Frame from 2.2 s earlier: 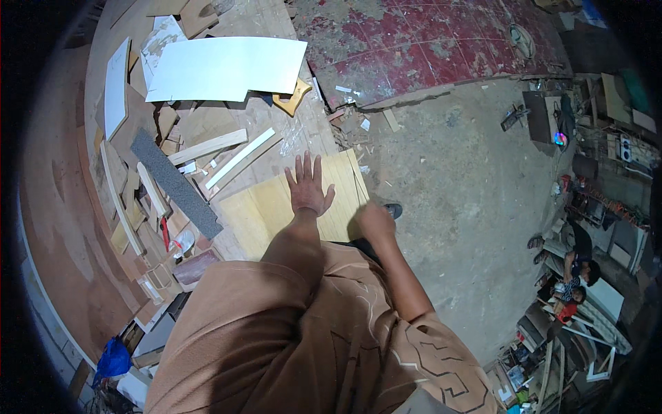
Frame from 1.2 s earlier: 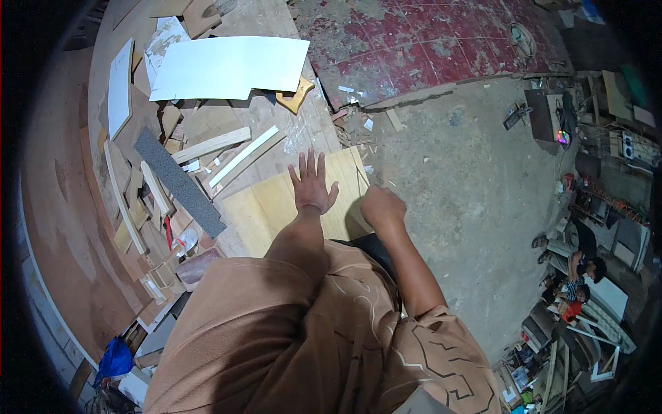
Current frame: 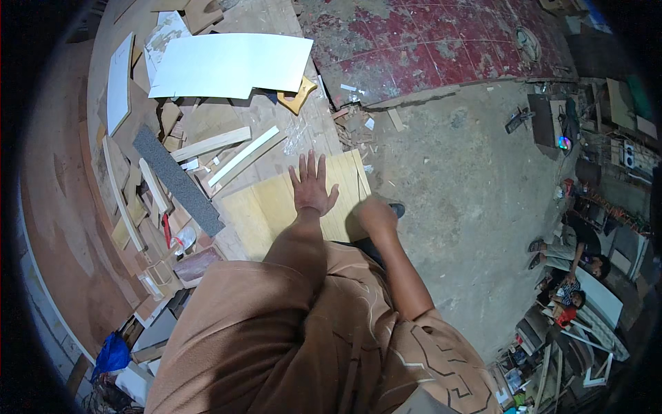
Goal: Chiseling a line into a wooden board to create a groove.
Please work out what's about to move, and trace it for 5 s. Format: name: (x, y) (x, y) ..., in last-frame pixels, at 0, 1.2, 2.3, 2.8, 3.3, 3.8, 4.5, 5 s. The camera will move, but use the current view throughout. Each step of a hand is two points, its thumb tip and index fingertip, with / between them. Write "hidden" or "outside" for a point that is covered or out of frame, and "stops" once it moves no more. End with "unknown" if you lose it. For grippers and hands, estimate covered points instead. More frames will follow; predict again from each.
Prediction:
thin metal cutting blade: (359, 186) (359, 178) (359, 190) (362, 180) (363, 168) (365, 175) (360, 182) (363, 183)
right hand: (365, 210)/(367, 211) (362, 195)/(364, 195) (362, 196)/(365, 199) (361, 195)/(365, 189) (369, 186)/(370, 183) (363, 191)/(365, 190) (362, 201)/(366, 199) (366, 203)/(370, 202)

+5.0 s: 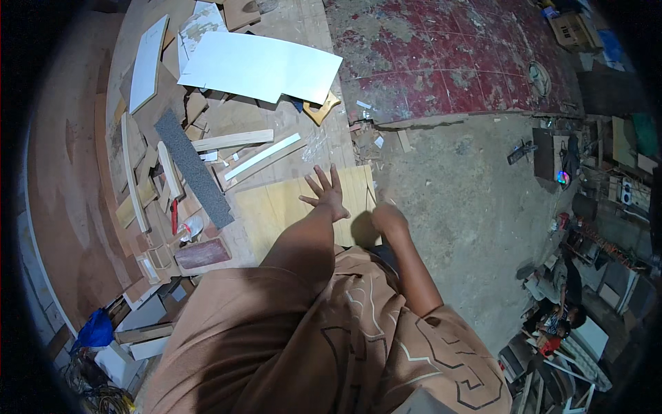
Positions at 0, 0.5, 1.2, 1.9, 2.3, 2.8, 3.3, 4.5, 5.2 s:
thin metal cutting blade: (372, 196) (370, 197) (375, 192) (371, 199) (370, 200) (370, 202) (373, 199) (373, 200) (366, 210)
right hand: (373, 215)/(376, 215) (372, 215)/(375, 217) (371, 203)/(372, 204) (371, 220)/(374, 220) (373, 222)/(376, 223) (371, 221)/(375, 222) (370, 222)/(374, 224) (367, 221)/(369, 221) (370, 240)/(372, 240)

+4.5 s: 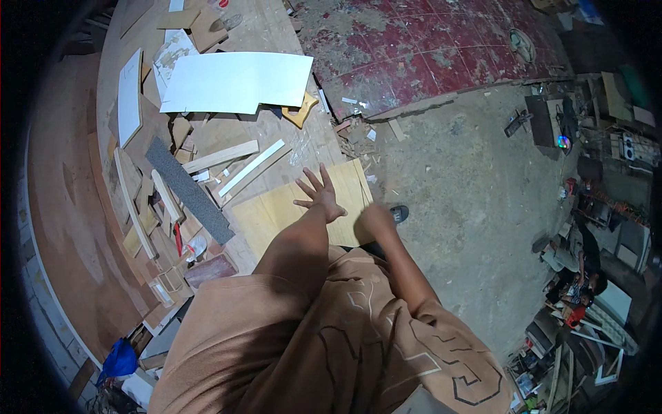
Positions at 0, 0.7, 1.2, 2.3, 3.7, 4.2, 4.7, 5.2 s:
right hand: (362, 217)/(364, 216) (367, 235)/(370, 234) (379, 223)/(381, 222) (370, 214)/(374, 214) (357, 199)/(362, 198) (355, 199)/(365, 195) (374, 204)/(376, 201) (371, 207)/(373, 205)

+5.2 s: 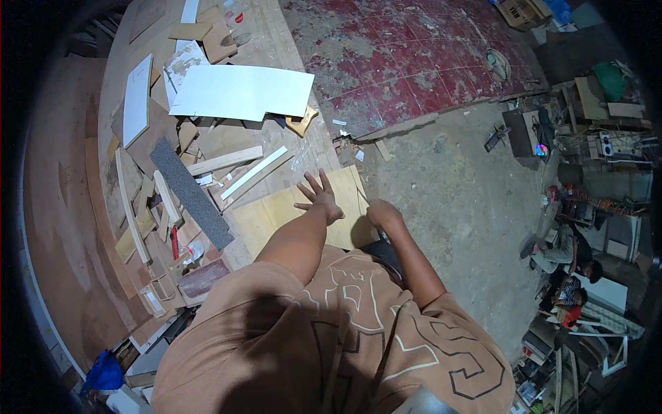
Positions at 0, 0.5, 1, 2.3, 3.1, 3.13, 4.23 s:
right hand: (370, 212)/(371, 212) (371, 215)/(372, 215) (367, 209)/(369, 210) (368, 216)/(372, 217) (359, 205)/(361, 204) stops

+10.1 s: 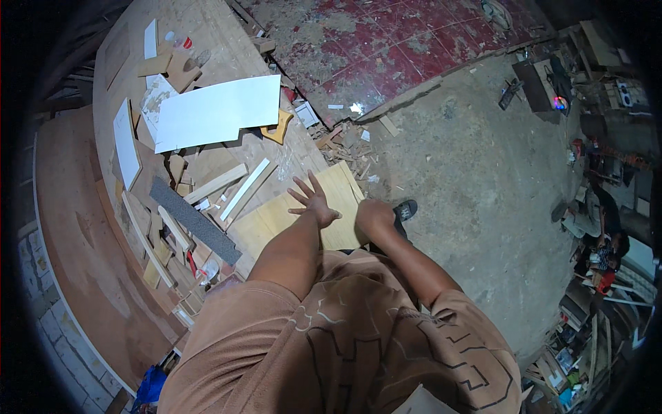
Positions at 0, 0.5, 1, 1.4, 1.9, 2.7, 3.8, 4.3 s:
thin metal cutting blade: (356, 196) (351, 199) (375, 188) (363, 190) (367, 178) (362, 186) (356, 186) (354, 185)
left hand: (341, 216)/(307, 172) (341, 214)/(307, 171) (344, 212)/(309, 168) (343, 211)/(310, 168) (340, 210)/(313, 169) (339, 207)/(316, 168) (340, 207)/(317, 168) (336, 200)/(318, 171)
right hand: (366, 211)/(366, 212) (355, 225)/(357, 227) (378, 190)/(386, 200) (358, 187)/(356, 187) (365, 176)/(374, 186) (366, 208)/(373, 203) (367, 209)/(372, 199) (370, 192)/(371, 187)

